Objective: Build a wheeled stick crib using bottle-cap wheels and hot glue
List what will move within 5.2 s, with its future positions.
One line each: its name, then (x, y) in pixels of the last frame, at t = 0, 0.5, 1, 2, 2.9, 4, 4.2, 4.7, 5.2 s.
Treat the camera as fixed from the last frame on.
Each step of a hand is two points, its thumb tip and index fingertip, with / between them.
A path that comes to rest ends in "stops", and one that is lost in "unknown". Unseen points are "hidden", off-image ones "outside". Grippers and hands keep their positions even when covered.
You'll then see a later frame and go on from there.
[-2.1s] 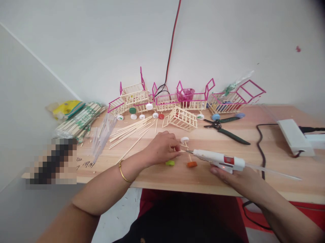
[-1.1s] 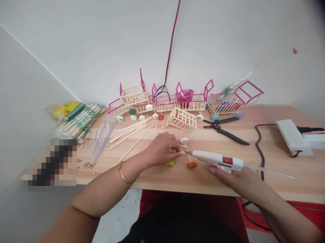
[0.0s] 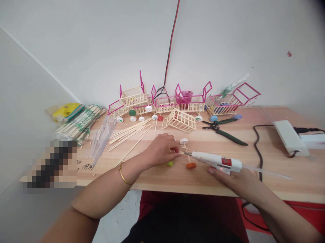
white hot glue gun: (216, 161) (221, 158) (216, 153) (200, 145) (195, 144) stops
right hand: (208, 167)/(207, 168) (211, 164)/(214, 165) (207, 159)/(209, 161) (192, 156)/(193, 152) (188, 154)/(189, 151) (189, 156)/(189, 153) stops

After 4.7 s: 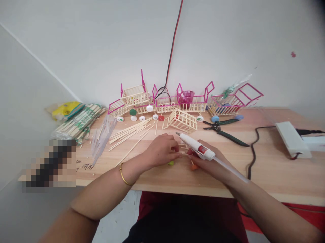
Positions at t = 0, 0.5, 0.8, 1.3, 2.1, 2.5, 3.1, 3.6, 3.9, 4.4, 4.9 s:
white hot glue gun: (197, 146) (197, 147) (198, 146) (196, 147) (199, 146) (198, 146) (197, 146) (197, 146) (197, 147) (198, 146) (211, 142)
left hand: (182, 155)/(177, 153) (178, 153)/(177, 153) (180, 150)/(176, 154) (178, 151)/(177, 153) (179, 150)/(177, 152) (179, 151)/(178, 154) (179, 151)/(178, 154) (179, 152)/(177, 154) (179, 152)/(177, 154) (179, 150)/(177, 152) (177, 144)/(178, 143)
right hand: (190, 155)/(192, 153) (191, 156)/(193, 154) (190, 155)/(191, 152) (191, 154)/(192, 154) (192, 154)/(193, 152) (192, 154)/(192, 152) (191, 153)/(194, 153) (191, 152)/(193, 153) (190, 153)/(193, 153) (191, 153)/(191, 151) (198, 151)/(202, 152)

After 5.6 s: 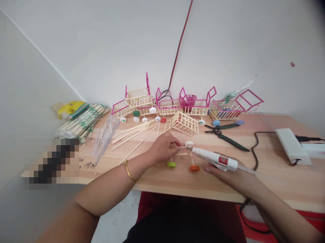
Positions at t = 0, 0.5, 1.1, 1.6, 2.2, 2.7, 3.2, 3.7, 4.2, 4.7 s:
white hot glue gun: (215, 159) (214, 158) (215, 156) (213, 158) (215, 146) (198, 141) (198, 141) (198, 141) (205, 139) (216, 150)
left hand: (180, 148)/(181, 147) (180, 148)/(180, 147) (180, 148)/(180, 148) (180, 148)/(180, 148) (180, 148)/(180, 148) (182, 148)/(183, 148) (182, 148)/(182, 148) (182, 148)/(182, 148) (181, 145)/(181, 145) (177, 133)/(166, 144)
right hand: (204, 165)/(210, 166) (203, 165)/(208, 166) (205, 162)/(206, 161) (204, 163)/(207, 164) (199, 152)/(201, 149) (189, 150)/(189, 145) unknown

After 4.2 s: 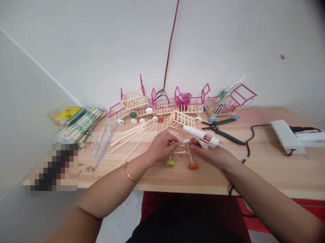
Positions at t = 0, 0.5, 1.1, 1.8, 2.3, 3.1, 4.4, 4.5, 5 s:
white hot glue gun: (202, 136) (212, 146) (225, 159) (240, 134) stops
left hand: (178, 143)/(179, 143) (173, 132)/(163, 143) (171, 130)/(162, 141) (169, 130)/(163, 140) (168, 125)/(161, 134) (174, 142)/(173, 138) (179, 155)/(176, 150) stops

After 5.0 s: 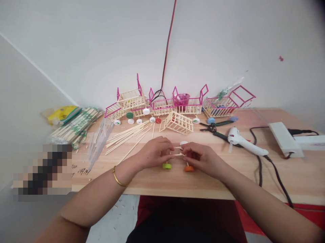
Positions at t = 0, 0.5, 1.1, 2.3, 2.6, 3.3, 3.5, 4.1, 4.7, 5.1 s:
white hot glue gun: (238, 139) (238, 139) (238, 139) (238, 139) (238, 139) (238, 139) (238, 139) (238, 146) (238, 155) (219, 165)
left hand: (175, 158)/(175, 152) (175, 157)/(175, 152) (175, 157)/(175, 153) (169, 140)/(169, 144) (173, 151)/(172, 145) (175, 158)/(174, 151) (175, 159)/(174, 151) (174, 159)/(174, 156) stops
right hand: (183, 158)/(183, 156) (184, 158)/(183, 155) (184, 157)/(182, 157) (185, 158)/(184, 156) (184, 158)/(186, 158) (187, 157)/(186, 157) (194, 154)/(195, 156) unknown

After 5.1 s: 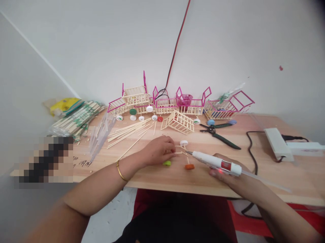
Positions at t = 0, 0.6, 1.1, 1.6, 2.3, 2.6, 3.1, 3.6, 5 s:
white hot glue gun: (217, 163) (212, 163) (210, 162) (243, 139) (237, 141) stops
left hand: (175, 155)/(174, 155) (176, 155)/(174, 156) (176, 155)/(174, 155) (177, 156)/(175, 154) (176, 156)/(175, 155) (176, 156)/(174, 156) (176, 156)/(175, 153) (174, 140)/(167, 146) (176, 150)/(173, 143)
right hand: (208, 169)/(214, 171) (202, 169)/(206, 168) (203, 170)/(209, 171) (239, 146)/(242, 144) (190, 154)/(190, 155) (187, 156)/(187, 154) (190, 152)/(188, 152) (190, 147)/(190, 150) (188, 154)/(185, 147)

